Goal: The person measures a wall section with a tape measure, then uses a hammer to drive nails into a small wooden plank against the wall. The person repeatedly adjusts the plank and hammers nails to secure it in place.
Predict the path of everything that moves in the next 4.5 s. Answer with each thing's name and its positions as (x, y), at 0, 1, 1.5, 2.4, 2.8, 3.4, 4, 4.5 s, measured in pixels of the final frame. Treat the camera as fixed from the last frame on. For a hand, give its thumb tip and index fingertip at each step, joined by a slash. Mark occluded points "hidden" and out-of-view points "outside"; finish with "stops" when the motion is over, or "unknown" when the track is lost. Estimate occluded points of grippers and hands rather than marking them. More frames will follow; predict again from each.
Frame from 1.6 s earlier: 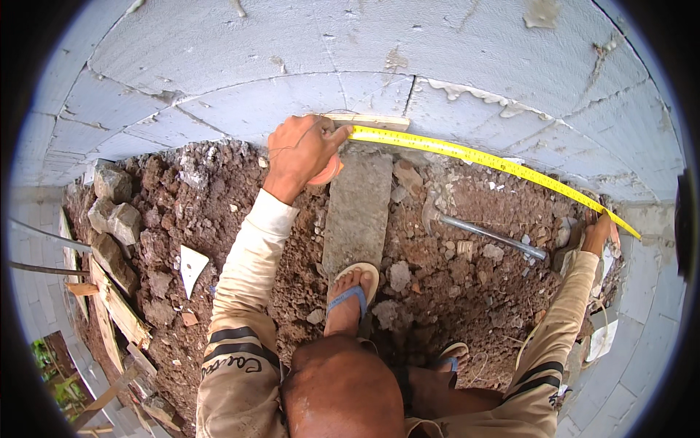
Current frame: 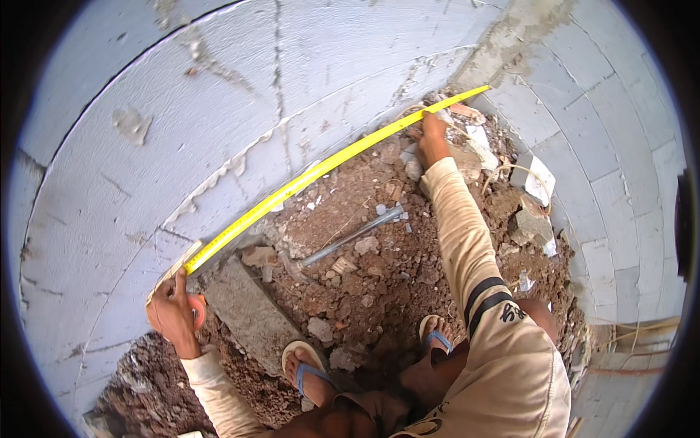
orange tape measure with yellow blade: (319, 170) (304, 174) (306, 179) (332, 165) (336, 166) (302, 184) (308, 179) (321, 168)
left hand: (179, 270)/(173, 287) (177, 274)/(170, 289) (193, 265)/(185, 275) (180, 266)/(178, 285) (185, 266)/(181, 284) (190, 264)/(181, 276) (191, 264)/(186, 274) (185, 268)/(178, 278)
right hand: (420, 115)/(419, 113) (410, 108)/(409, 108) (431, 108)/(430, 105) (421, 116)/(419, 117) (425, 116)/(422, 117) (431, 111)/(430, 109) (433, 108)/(434, 106) (422, 109)/(420, 107)

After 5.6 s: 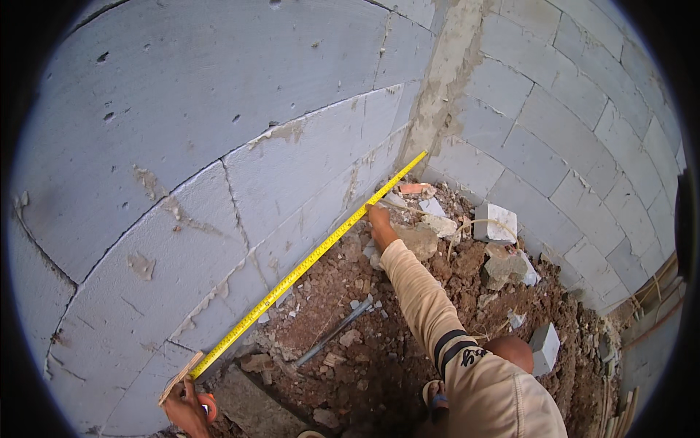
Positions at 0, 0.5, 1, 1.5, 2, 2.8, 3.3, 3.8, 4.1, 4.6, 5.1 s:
orange tape measure with yellow blade: (306, 264) (299, 265) (298, 269) (279, 280) (275, 297) (278, 292) (274, 290) (271, 292) (277, 278) (289, 267) (295, 271)
right hand: (365, 205)/(364, 206) (360, 205)/(358, 206) (359, 207)/(359, 209) (356, 207)/(355, 209) (373, 200)/(371, 201) (375, 198)/(374, 198) (370, 191)/(369, 191) (373, 191)/(370, 192) (356, 196)/(354, 197) (358, 197)/(354, 199) (360, 206)/(358, 207)

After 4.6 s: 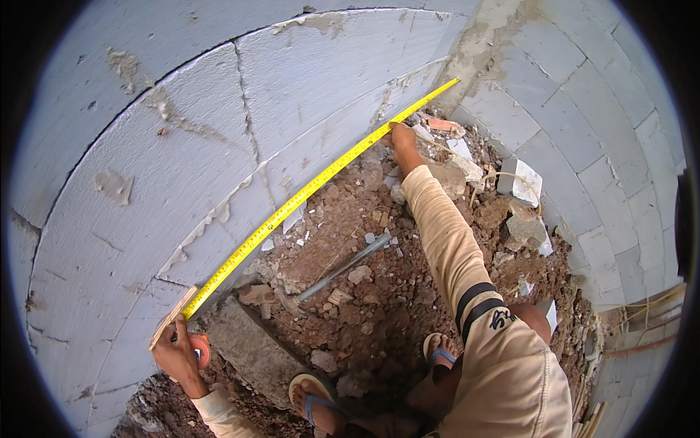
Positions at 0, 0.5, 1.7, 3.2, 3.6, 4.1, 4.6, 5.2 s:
orange tape measure with yellow blade: (308, 189) (315, 194) (282, 212) (284, 212) (284, 212) (282, 215) (271, 226) (269, 228)
right hand: (391, 122)/(387, 124) (392, 132)/(389, 133) (405, 114)/(403, 113) (399, 115)/(397, 117) (395, 116)/(393, 117) (392, 121)/(389, 123) (363, 158)/(364, 152) (330, 181)/(329, 172)

